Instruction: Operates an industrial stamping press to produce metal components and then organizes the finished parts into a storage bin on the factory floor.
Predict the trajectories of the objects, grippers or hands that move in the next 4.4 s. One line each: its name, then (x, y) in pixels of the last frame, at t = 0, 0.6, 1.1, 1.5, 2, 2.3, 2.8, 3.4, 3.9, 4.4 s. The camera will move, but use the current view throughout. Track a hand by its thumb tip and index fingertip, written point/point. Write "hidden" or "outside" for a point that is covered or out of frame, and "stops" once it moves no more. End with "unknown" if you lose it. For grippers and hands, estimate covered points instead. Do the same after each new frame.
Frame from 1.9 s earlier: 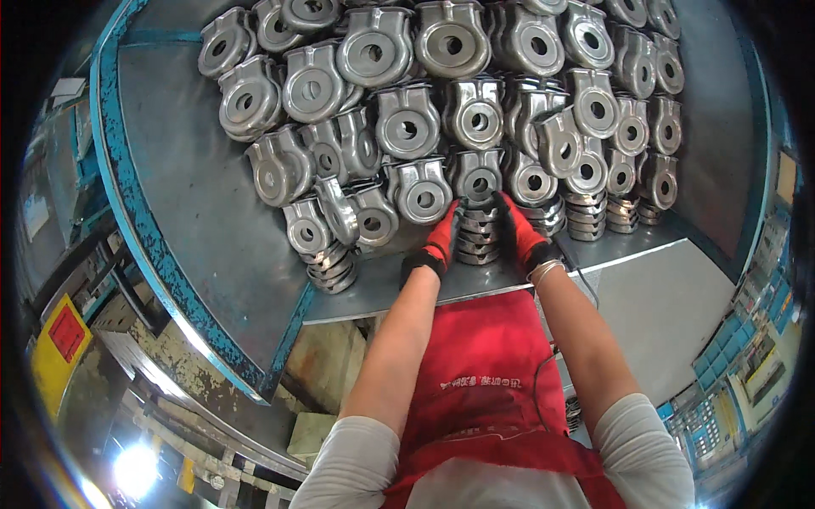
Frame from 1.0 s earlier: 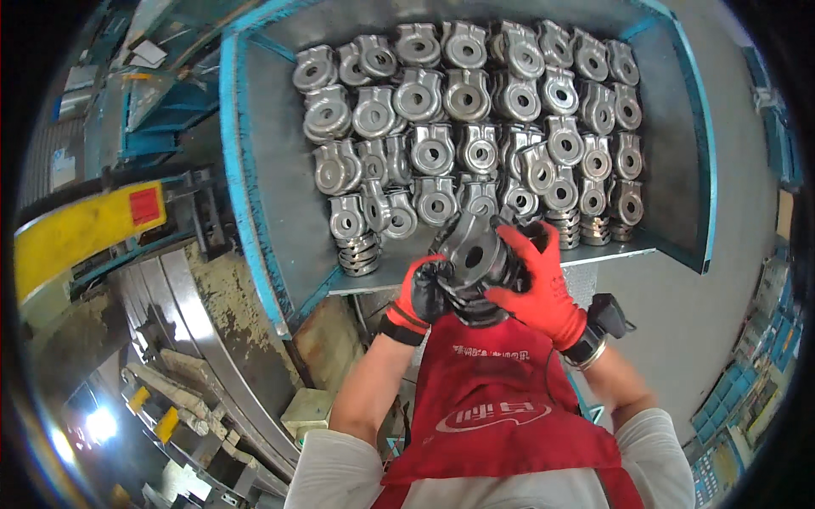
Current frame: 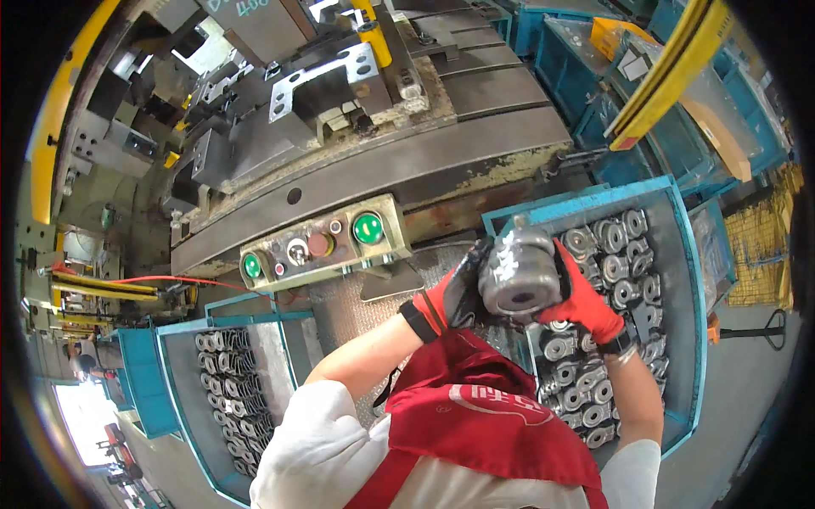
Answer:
stack of stamped steel brackets: (522, 274) (455, 148) (448, 144) stops
stack of stamped steel brackets: (558, 318) (558, 318) (558, 318) (558, 318) (558, 318) (558, 318) (552, 320) (541, 317) (530, 324) (545, 332)
left hand: (494, 248)/(526, 255) (427, 146)/(461, 166) (423, 142)/(453, 161) (490, 235)/(499, 254) (536, 282)/(535, 288) (529, 318)/(527, 322) (537, 318)/(534, 319) (526, 308)/(533, 314) (521, 329)/(517, 323) (542, 318)/(545, 325)
right hand: (538, 325)/(552, 241) (477, 171)/(469, 163) (458, 172)/(475, 143) (496, 307)/(509, 291) (534, 351)/(540, 344) (559, 337)/(557, 337) (567, 314)/(562, 317) (544, 312)/(554, 321) (537, 314)/(549, 318) (549, 332)/(554, 330)

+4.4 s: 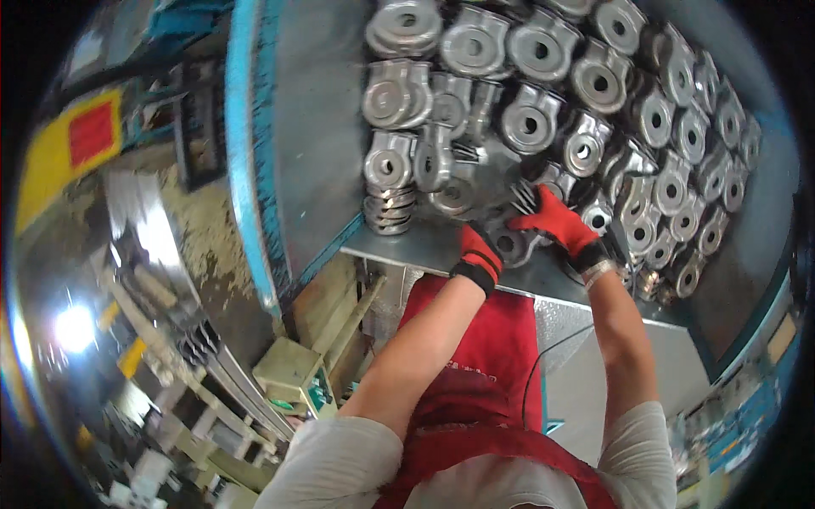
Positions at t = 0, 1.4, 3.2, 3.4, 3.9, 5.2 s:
stack of stamped steel brackets: (512, 232) (218, 339) (214, 371) stops
stack of stamped steel brackets: (390, 182) hidden (390, 171) (401, 172) (409, 177) (357, 487)
left hand: (495, 205)/(512, 200) (217, 337)/(222, 326) (393, 191)/(369, 180) (401, 192)/(377, 181) (410, 185)/(386, 181) (392, 489)/(310, 467)
right hand: (517, 225)/(530, 190) (238, 351)/(233, 338) (403, 197)/(399, 184) (419, 196)/(412, 185) (430, 196)/(419, 193) (315, 478)/(327, 455)

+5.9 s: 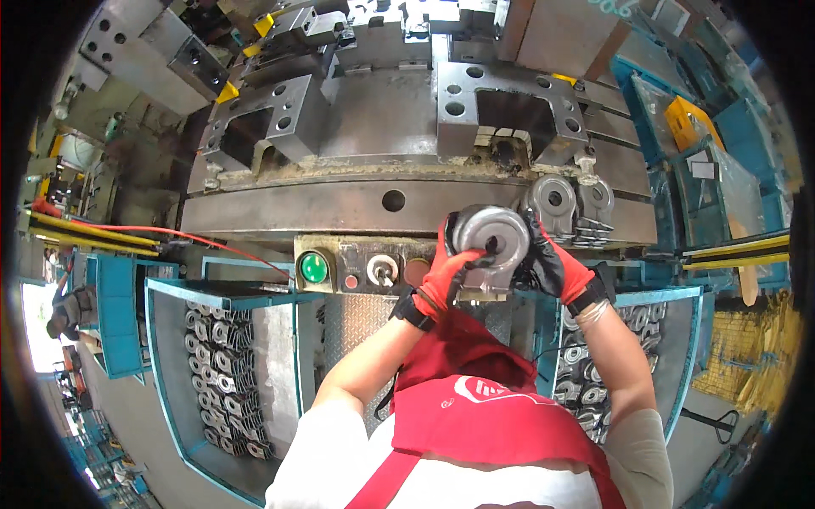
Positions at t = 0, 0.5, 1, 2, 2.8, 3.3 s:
stack of stamped steel brackets: (492, 244) (488, 192) (486, 216) stops
left hand: (484, 255)/(465, 214) (482, 204)/(450, 190) (461, 218)/(448, 192) (580, 353)/(573, 355) (567, 322)/(564, 331) (563, 351)/(563, 342)
right hand: (534, 223)/(503, 233) (495, 218)/(520, 198) (514, 270)/(528, 251) (558, 417)/(551, 411) (570, 336)/(569, 339) (576, 350)/(574, 356)

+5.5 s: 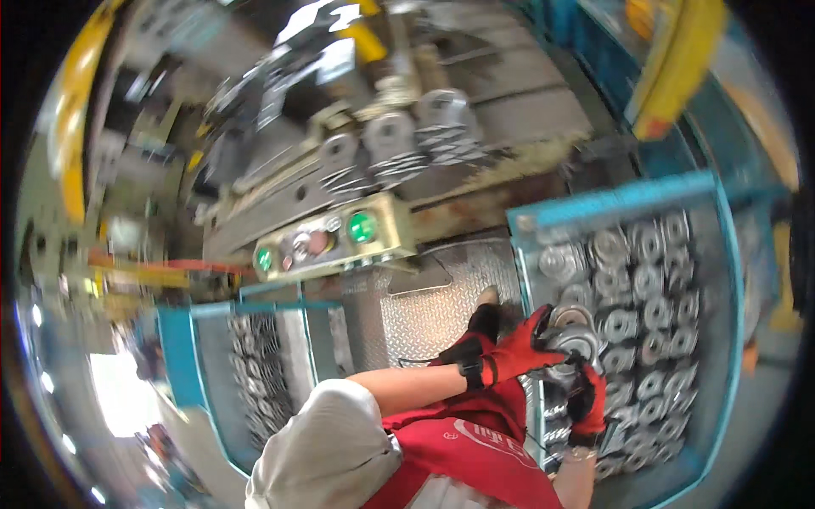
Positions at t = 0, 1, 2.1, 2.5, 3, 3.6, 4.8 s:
stack of stamped steel brackets: (570, 344) (322, 192) (358, 177) (319, 198) (309, 203) hidden (324, 192)
round steel bracket with hole: hidden hidden hidden (306, 196) (300, 203) (265, 214) hidden
left hand: (562, 359)/(547, 307) (321, 190)/(312, 183) (264, 256)/(272, 249) (262, 256)/(266, 245) (307, 223)/(291, 191) (244, 227)/(252, 223) (221, 267)/(239, 259)
right hand: (578, 377)/(578, 361) (329, 215)/(327, 214) (340, 175)/(355, 151) (319, 195)/(338, 168) (295, 198)/(303, 178) (278, 200)/(274, 204) (262, 59)/(274, 40)

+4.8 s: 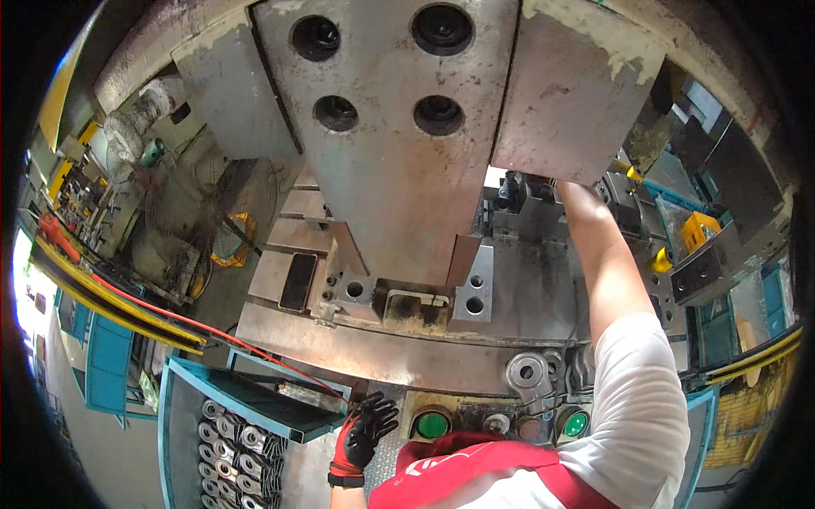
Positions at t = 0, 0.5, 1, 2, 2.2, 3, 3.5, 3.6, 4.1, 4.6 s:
round steel bracket with hole: hidden (517, 160) (526, 155) (538, 168) (538, 168) (538, 168) (538, 168) (538, 168) (538, 168) (529, 159)
left hand: (362, 411)/(381, 400) (375, 424)/(393, 412) (376, 427)/(390, 414) (375, 417)/(370, 406) (412, 436)/(398, 410) (417, 419)/(391, 407) (410, 417)/(378, 404) (415, 413)/(384, 404) (555, 282)/(532, 240) (550, 170)/(529, 143)
right hand: (529, 154)/(545, 143) (510, 166)/(529, 148) (519, 168)/(532, 171) (505, 310)/(518, 266) (579, 396)/(590, 376) (553, 425)/(580, 406) (554, 422)/(579, 406) (555, 422)/(580, 407) (561, 425)/(582, 408) (574, 444)/(588, 435)

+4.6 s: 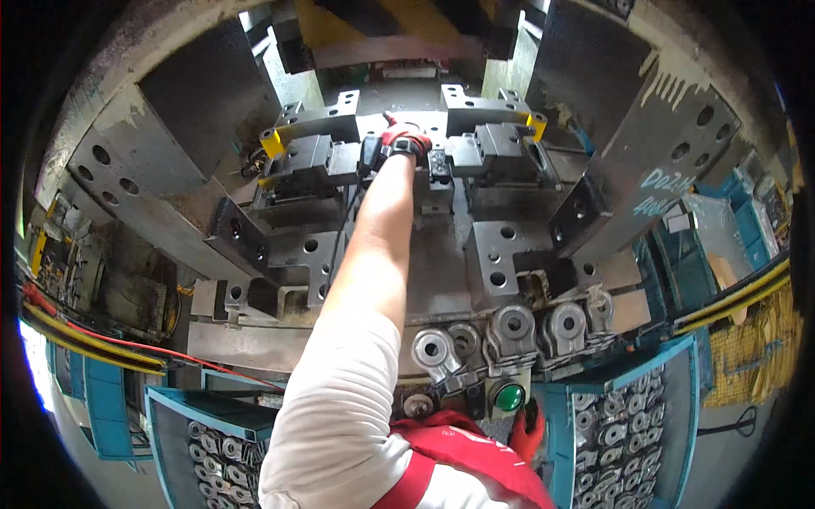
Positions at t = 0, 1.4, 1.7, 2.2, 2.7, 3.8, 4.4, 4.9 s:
round steel bracket with hole: (407, 129) (259, 347) stops
round steel bracket with hole: (434, 351) (400, 135) (397, 137) (392, 140) (392, 140) (392, 140) (392, 140) (403, 125)
left hand: (429, 135)/(406, 112) (269, 361)/(233, 348) (268, 404)/(237, 397) (289, 405)/(266, 399) (365, 405)/(331, 393) (344, 406)/(325, 394) (406, 194)/(356, 156) (424, 137)/(377, 111)
right hand: (518, 415)/(534, 403) (396, 155)/(447, 107) (395, 141)/(430, 106) (367, 179)/(410, 138) (528, 387)/(544, 372) (501, 391)/(531, 376) (503, 393)/(531, 376) (530, 376)/(561, 357)

